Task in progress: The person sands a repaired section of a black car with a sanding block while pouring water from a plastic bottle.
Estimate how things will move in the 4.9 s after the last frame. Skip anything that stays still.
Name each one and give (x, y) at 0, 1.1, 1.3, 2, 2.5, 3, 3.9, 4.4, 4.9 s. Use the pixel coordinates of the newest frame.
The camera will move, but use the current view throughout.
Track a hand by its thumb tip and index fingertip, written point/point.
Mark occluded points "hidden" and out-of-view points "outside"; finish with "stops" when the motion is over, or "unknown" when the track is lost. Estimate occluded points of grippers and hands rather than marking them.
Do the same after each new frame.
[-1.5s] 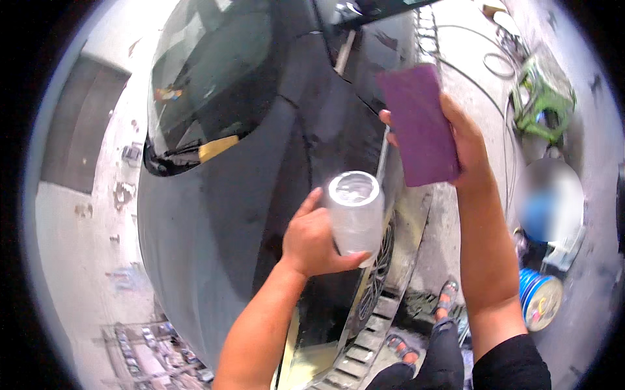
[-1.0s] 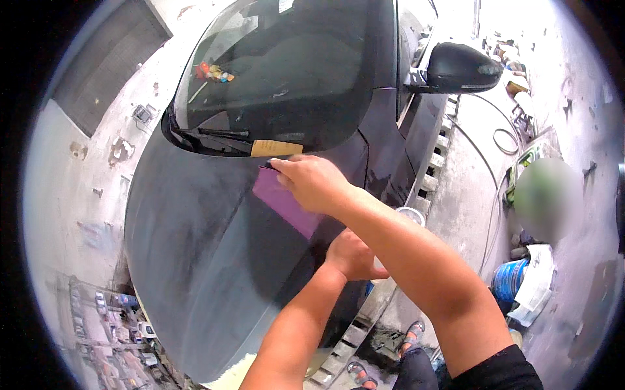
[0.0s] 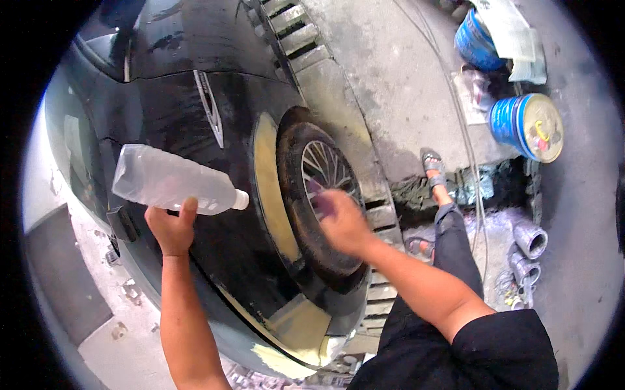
clear plastic water bottle: (176, 181) (162, 194) (159, 201) (157, 188) (160, 192) (167, 194) (154, 209) (152, 211) (154, 215)
purple sandpaper sheet: (320, 198) (271, 195) (300, 279) (274, 219) (273, 229) (270, 173) (265, 142) (266, 157) (261, 161)
left hand: (190, 201)/(177, 191) (161, 211)/(154, 193) (156, 218)/(152, 198) (149, 202)/(150, 189) (154, 204)/(152, 190) (162, 213)/(160, 198) (160, 227)/(140, 201) (161, 224)/(135, 199) (163, 227)/(133, 201)
right hand: (322, 223)/(321, 201) (248, 226)/(259, 182) (276, 302)/(282, 258) (252, 260)/(267, 216) (257, 268)/(262, 223) (244, 213)/(256, 168) (236, 165)/(259, 138) (238, 170)/(264, 148) (238, 170)/(265, 152)

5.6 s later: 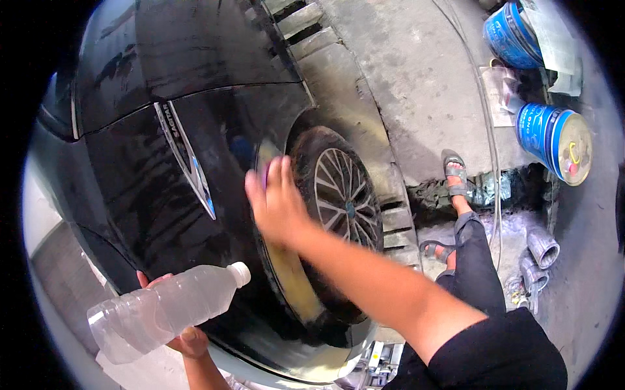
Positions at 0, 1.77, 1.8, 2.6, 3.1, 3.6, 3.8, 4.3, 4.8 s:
clear plastic water bottle: (164, 310) (155, 265) (155, 263) (160, 302) (167, 312) (173, 312) (174, 314) (170, 313) (161, 303)
purple sandpaper sheet: (268, 177) (327, 320) (326, 314) (270, 149) (272, 129) (273, 115) (268, 177) (262, 188) (255, 141)
left hand: (184, 329)/(140, 282) (160, 283)/(155, 262) (158, 284)/(154, 264) (175, 319)/(140, 281) (184, 314)/(154, 288) (177, 335)/(152, 289) (185, 338)/(155, 291) (186, 319)/(152, 291) (170, 322)/(140, 295)
right hand: (250, 182)/(276, 161) (319, 339)/(329, 306) (310, 333)/(321, 296) (240, 164)/(266, 128) (246, 154)/(268, 116) (252, 134)/(275, 103) (247, 206)/(263, 157) (242, 223)/(251, 168) (233, 175)/(240, 122)

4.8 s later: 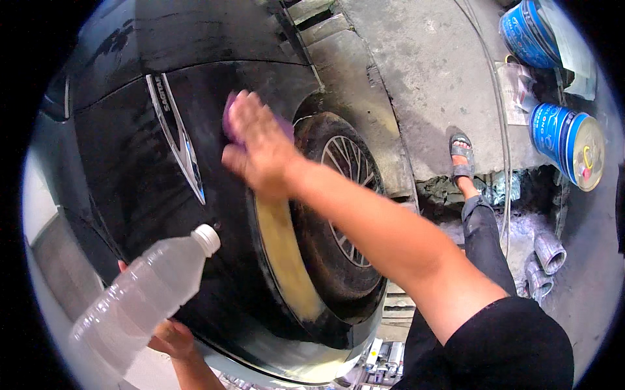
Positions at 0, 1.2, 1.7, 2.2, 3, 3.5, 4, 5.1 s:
clear plastic water bottle: (145, 297) (132, 271) (137, 278) (143, 304) (366, 372) (395, 368) (399, 372) (384, 320)
purple sandpaper sheet: (252, 122) (300, 292) (298, 294) (317, 96) (370, 355) (398, 358) (398, 361) (385, 309)
left hand: (153, 319)/(124, 288) (125, 297)/(117, 265) (134, 303)/(118, 273) (156, 324)/(120, 278) (325, 367)/(320, 355) (309, 278)/(290, 243) (337, 336)/(330, 310) (281, 188)/(278, 153)
right hand: (227, 158)/(236, 101) (289, 320)/(288, 285) (291, 323)/(285, 283) (302, 98)/(300, 111) (358, 381)/(353, 331) (395, 378)/(378, 334) (400, 380)/(382, 338) (386, 337)/(362, 274)

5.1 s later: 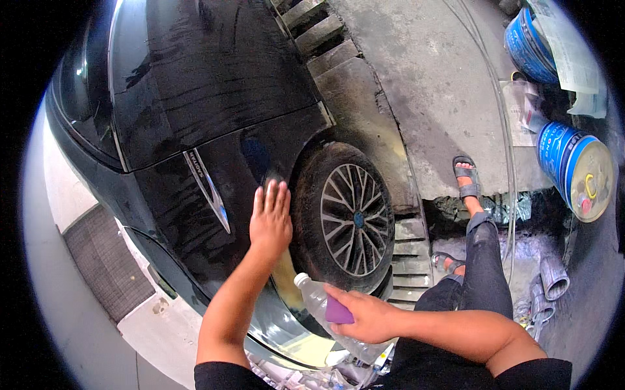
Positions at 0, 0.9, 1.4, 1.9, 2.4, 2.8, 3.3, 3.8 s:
clear plastic water bottle: (337, 317) (334, 322) (342, 355) (314, 314) (326, 254) (354, 219) (360, 200) (365, 206)
purple sandpaper sheet: (339, 310) (337, 313) (341, 346) (320, 309) (328, 248) (355, 213) (358, 197) (362, 201)
left hand: (288, 216)/(286, 189) (289, 215)/(283, 187) (320, 318)/(319, 299) (275, 220)/(248, 187) (288, 155)/(271, 126) (319, 135)/(311, 115) (323, 136)/(315, 115) (331, 147)/(328, 128)
right hand: (334, 328)/(329, 284) (331, 332)/(327, 289) (337, 362)/(331, 327) (314, 327)/(308, 277) (320, 265)/(323, 221) (349, 223)/(350, 193) (356, 207)/(355, 179) (358, 208)/(357, 185)

